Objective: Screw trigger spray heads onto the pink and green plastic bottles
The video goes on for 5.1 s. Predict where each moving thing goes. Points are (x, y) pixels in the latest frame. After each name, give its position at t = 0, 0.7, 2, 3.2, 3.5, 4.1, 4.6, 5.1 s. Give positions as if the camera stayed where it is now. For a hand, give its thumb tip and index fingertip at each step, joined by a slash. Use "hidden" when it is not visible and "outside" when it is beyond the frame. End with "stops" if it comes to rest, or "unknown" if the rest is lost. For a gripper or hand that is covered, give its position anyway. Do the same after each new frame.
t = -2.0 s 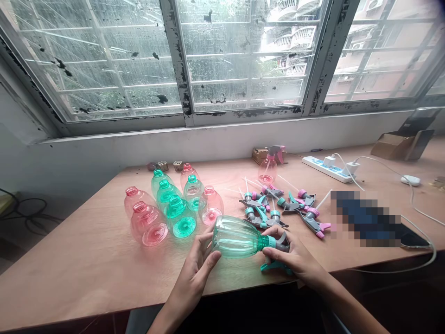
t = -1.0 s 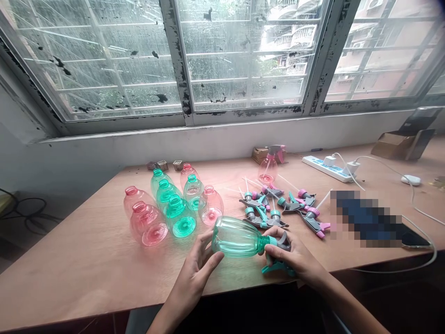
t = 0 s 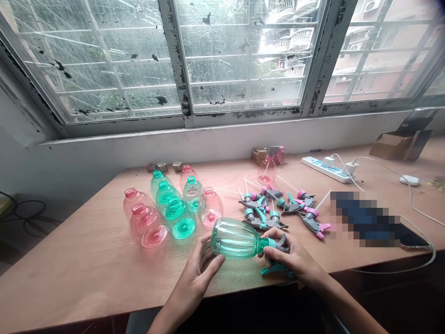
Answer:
left hand: (222, 253)/(220, 235) (222, 254)/(221, 236) (221, 253)/(219, 235) (222, 253)/(218, 225) (220, 253)/(217, 226) (221, 255)/(221, 229) stops
right hand: (264, 248)/(264, 243) (264, 250)/(264, 244) (264, 250)/(264, 244) (265, 252)/(264, 246) (264, 250)/(264, 245) (265, 245)/(265, 239) (266, 240)/(266, 238) (266, 240)/(266, 238)

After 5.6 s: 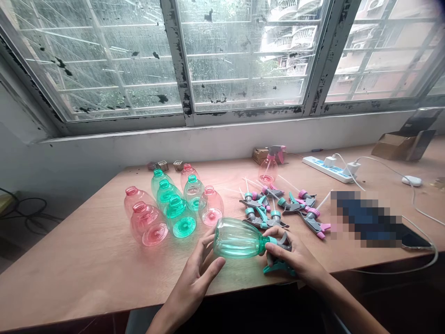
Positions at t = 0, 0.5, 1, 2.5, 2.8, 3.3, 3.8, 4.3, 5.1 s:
green plastic bottle: (239, 238) (239, 240) (238, 241) (239, 241) (239, 237) (238, 245) (237, 250) (240, 252) (239, 262)
teal and grey trigger spray head: (281, 252) (281, 253) (281, 253) (281, 253) (281, 253) (280, 253) (280, 253) (284, 256) (285, 270)
left hand: (222, 255)/(222, 238) (222, 253)/(221, 249) (221, 252)/(219, 251) (222, 251)/(221, 246) (223, 250)/(222, 237) (222, 257)/(215, 227) (231, 269)/(208, 223) (236, 278)/(213, 226) (241, 307)/(210, 227)
right hand: (266, 244)/(265, 240) (265, 245)/(265, 241) (265, 246)/(265, 242) (266, 246)/(265, 242) (266, 246)/(265, 241) (265, 247)/(264, 243) (265, 251)/(265, 244) (270, 247)/(267, 244) (270, 260)/(268, 259)

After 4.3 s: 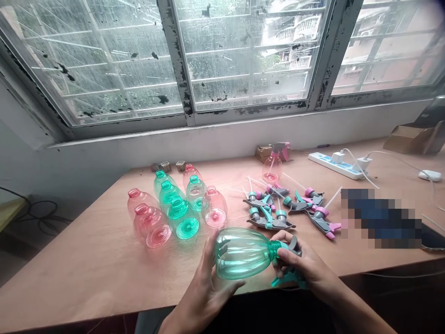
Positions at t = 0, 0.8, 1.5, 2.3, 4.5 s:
green plastic bottle: (244, 253) (243, 264) (236, 266) (233, 274) (297, 165)
teal and grey trigger spray head: (291, 258) (291, 273) (291, 275) (286, 277) (308, 144)
left hand: (240, 281)/(216, 227) (246, 312)/(213, 229) (230, 312)/(209, 229) (214, 300)/(208, 239) unknown
right hand: (275, 248)/(272, 245) (276, 262)/(274, 261) (272, 279)/(270, 268) (269, 268)/(266, 274) (287, 143)/(307, 153)

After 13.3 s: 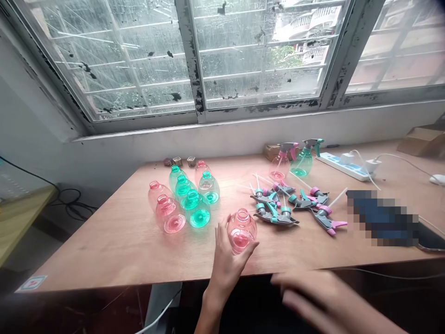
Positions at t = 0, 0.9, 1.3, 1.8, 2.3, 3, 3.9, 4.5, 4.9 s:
pink plastic bottle: (242, 231) (234, 221) (236, 226) (244, 229) (249, 233) (256, 232) stops
pink and grey trigger spray head: (326, 221) (367, 208) (329, 213) (288, 237) (288, 243) (291, 238) stops
left hand: (253, 238)/(233, 213) (230, 226)/(220, 214) (220, 225)/(218, 212) (233, 226)/(224, 212) (239, 234)/(230, 215) (258, 253)/(230, 212) (258, 251)/(233, 213) stops
right hand: (290, 303)/(276, 290) (370, 198)/(350, 199) (336, 204)/(334, 201) (277, 237)/(275, 227) (275, 249)/(276, 241) (278, 240)/(278, 231) stops

